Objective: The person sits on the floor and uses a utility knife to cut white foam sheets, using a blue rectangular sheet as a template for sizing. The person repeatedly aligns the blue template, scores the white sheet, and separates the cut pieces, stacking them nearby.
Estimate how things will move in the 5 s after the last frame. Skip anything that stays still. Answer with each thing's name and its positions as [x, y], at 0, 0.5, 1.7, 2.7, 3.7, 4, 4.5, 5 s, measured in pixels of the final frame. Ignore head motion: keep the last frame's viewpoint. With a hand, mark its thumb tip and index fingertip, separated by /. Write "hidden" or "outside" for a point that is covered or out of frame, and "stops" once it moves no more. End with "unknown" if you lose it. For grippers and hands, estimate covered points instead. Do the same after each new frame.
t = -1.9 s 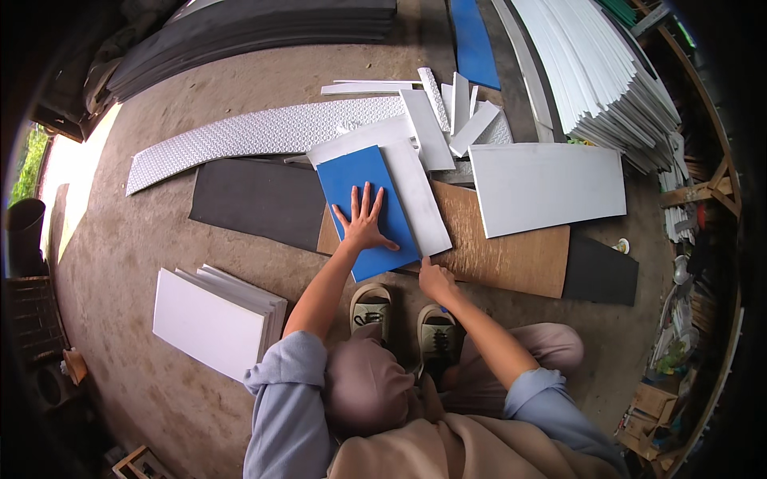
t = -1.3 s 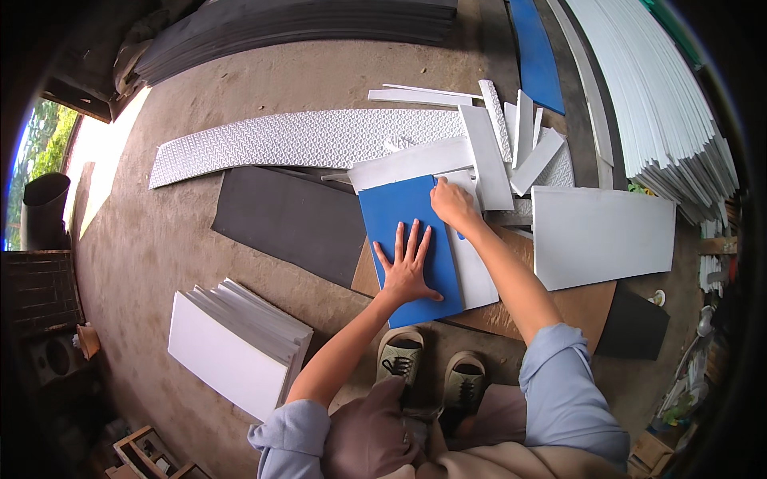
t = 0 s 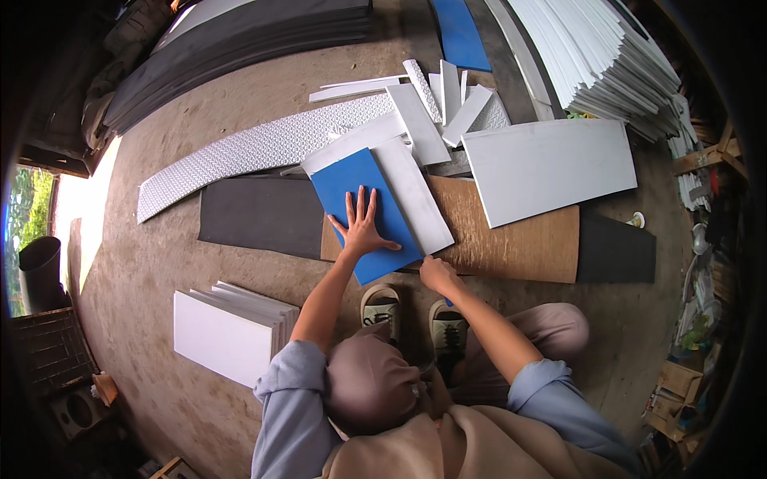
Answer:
blue rectangular template sheet: [366, 216] [366, 216] [366, 216] [363, 216] [315, 230] stops
blue utility knife: [441, 287] [430, 209] [442, 276] [476, 231] [476, 231] [471, 219] [487, 203] [497, 165]
short white foam panel: [406, 199] [406, 199] [406, 199] [391, 193] [438, 187] [379, 196] [454, 179] [425, 227]
left hand: [398, 251]/[373, 191] [399, 254]/[374, 194] [398, 250]/[372, 190] [395, 231]/[372, 193] [332, 131]/[329, 121] [317, 160]/[299, 159] [368, 168]/[357, 148] [393, 169]/[376, 141]
right hand: [427, 267]/[430, 266] [410, 193]/[418, 196] [424, 257]/[426, 259] [422, 219]/[439, 197] [506, 167]/[502, 165] [479, 207]/[484, 202] [473, 210]/[483, 201] [512, 192]/[504, 195]

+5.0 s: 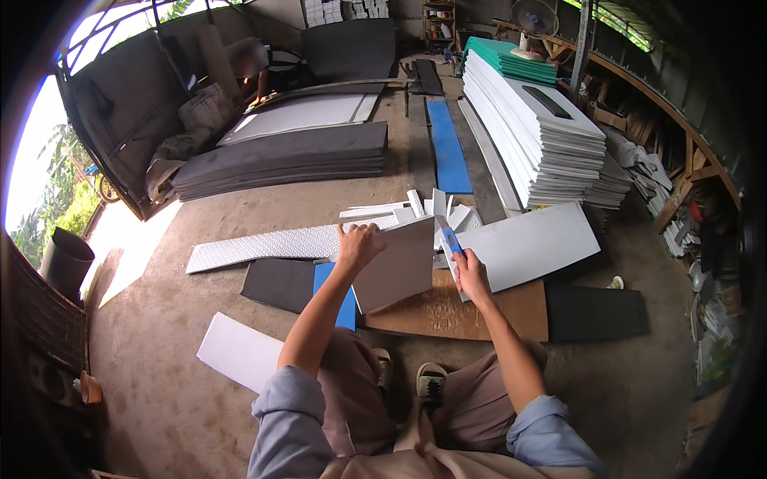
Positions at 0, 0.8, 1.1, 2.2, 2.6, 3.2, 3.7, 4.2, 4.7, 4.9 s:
blue utility knife: [453, 244] [416, 259] [414, 259] [412, 260] [412, 267] [418, 305] [416, 316] [435, 320] [454, 317] [454, 317]
short white foam panel: [394, 263] [390, 272] [388, 272] [389, 276] [390, 275] [397, 272] [390, 272] [384, 267] [369, 238] [377, 245]
left hand: [385, 246]/[375, 229] [396, 246]/[394, 239] [397, 245]/[395, 239] [393, 253]/[394, 245] [399, 253]/[396, 246] [412, 262]/[404, 258] [408, 257]/[398, 252] [393, 249]/[383, 243] [345, 213]/[341, 209] [350, 218]/[348, 215]
right hand: [457, 253]/[455, 259] [417, 264]/[428, 264] [416, 265]/[424, 273] [410, 266]/[420, 273] [412, 271]/[420, 276] [415, 306]/[420, 313] [415, 321]/[421, 326] [433, 327]/[440, 331] [452, 235]/[445, 249] [455, 223]/[449, 238]

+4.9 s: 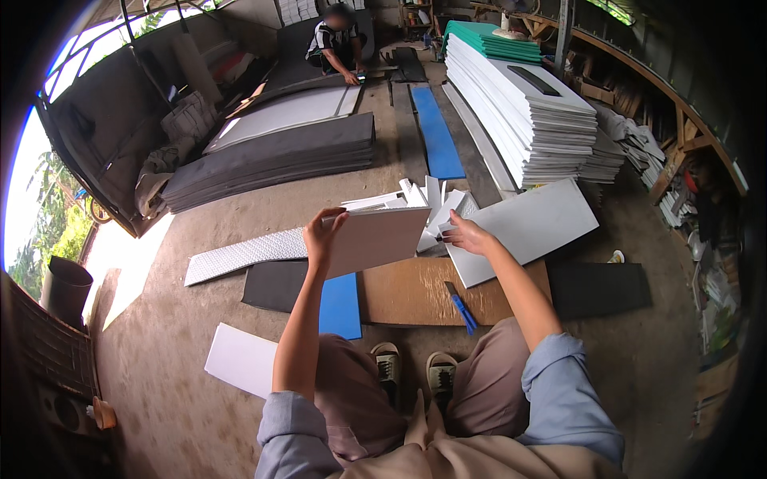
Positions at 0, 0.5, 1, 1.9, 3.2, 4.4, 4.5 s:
blue utility knife: [461, 308] [461, 308] [461, 308] [461, 308] hidden [448, 297] [451, 295]
short white foam panel: [375, 239] [382, 247] [372, 243] [336, 211] [254, 356] [241, 367] [241, 367]
textured white foam offcut strip: hidden [446, 239] [418, 240] [426, 231] stops
left hand: [346, 215]/[343, 212] [352, 233]/[350, 227] [348, 245]/[346, 237] [300, 236]/[295, 236] [272, 383]/[249, 391] [383, 311]/[372, 287] [389, 306]/[382, 286]
right hand: [453, 209]/[447, 226] [438, 218]/[434, 235] [425, 209]/[430, 221] [392, 211]/[393, 219] [293, 341]/[285, 327] [455, 308]/[459, 287] [455, 312]/[455, 289]

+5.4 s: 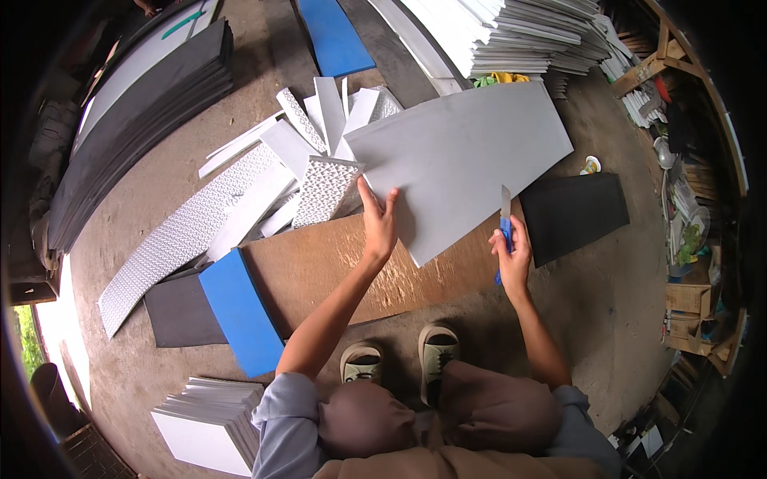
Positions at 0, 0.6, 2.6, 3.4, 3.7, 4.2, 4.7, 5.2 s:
blue rectangular template sheet: [243, 311] [243, 311] [243, 311] [327, 279] [326, 281] [326, 284] [330, 281] [336, 277]
blue utility knife: [505, 234] [589, 161] [424, 241] stops
long white foam sheet: [461, 162] [455, 176] [367, 233] stops
left hand: [396, 189]/[358, 174] [356, 164]/[331, 132] [272, 264]/[251, 255] [284, 307]/[269, 291] [285, 308]/[270, 292] [285, 309]/[271, 294] stops
right hand: [499, 232]/[509, 217] [584, 155]/[593, 132] [404, 220]/[406, 201] [392, 241]/[396, 212] [393, 245]/[394, 216] [393, 243]/[395, 214] [395, 237]/[397, 214] [392, 242]/[391, 220]

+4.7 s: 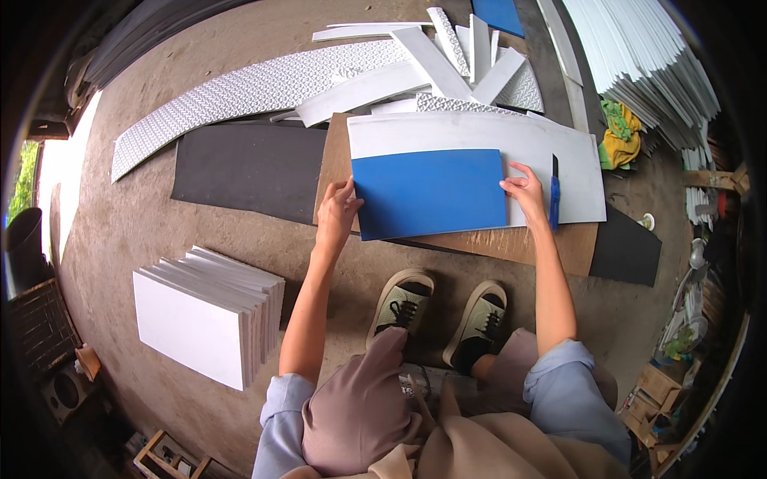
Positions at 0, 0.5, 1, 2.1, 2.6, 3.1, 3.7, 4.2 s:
blue rectangular template sheet: [430, 193] [434, 193] [435, 193] [432, 194] [429, 191] [430, 192] [432, 191] [394, 191]
left hand: [359, 202]/[354, 177] [354, 203]/[351, 177] [351, 203]/[359, 175] [390, 205]/[348, 185] [365, 200]/[357, 178] [368, 201]/[359, 180] [366, 187]/[349, 180] [444, 232]/[427, 175]
right hand: [502, 185]/[510, 166] [495, 188]/[501, 168] [495, 188]/[500, 169] [496, 186]/[504, 171] [503, 185]/[511, 174] [505, 185]/[514, 176] [498, 187]/[507, 176] [459, 185]/[472, 177]

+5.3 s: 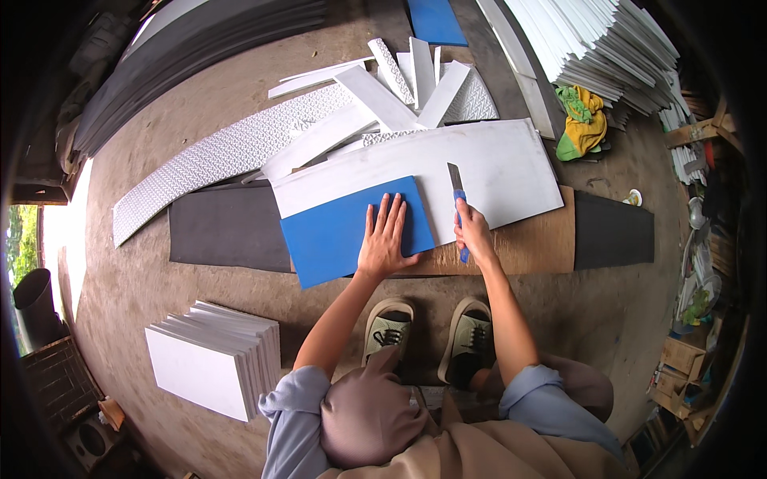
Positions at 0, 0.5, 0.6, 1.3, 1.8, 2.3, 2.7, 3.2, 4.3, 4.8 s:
blue rectangular template sheet: [357, 230] [357, 230] [357, 230] [357, 230] [357, 230] [357, 230] [357, 230] [357, 230] [359, 227] [347, 187]
blue utility knife: [460, 211] [437, 198] [435, 197] [433, 216] [454, 280] [454, 279] [434, 207] [439, 216] [456, 241] [436, 187]
left hand: [419, 254]/[402, 203] [415, 256]/[402, 203] [413, 256]/[401, 203] [414, 257]/[403, 203] [414, 253]/[403, 201] [414, 255]/[402, 203] [416, 258]/[404, 204] [418, 256]/[405, 202] [331, 251]/[307, 233] [301, 215]/[274, 209]
right hand: [459, 201]/[457, 221] [430, 208]/[436, 196] [425, 198]/[433, 193] [412, 199]/[418, 194] [435, 256]/[440, 251] [435, 262]/[443, 256] [420, 194]/[426, 190] [420, 195]/[421, 197] [451, 220]/[447, 223] [428, 171]/[422, 173]

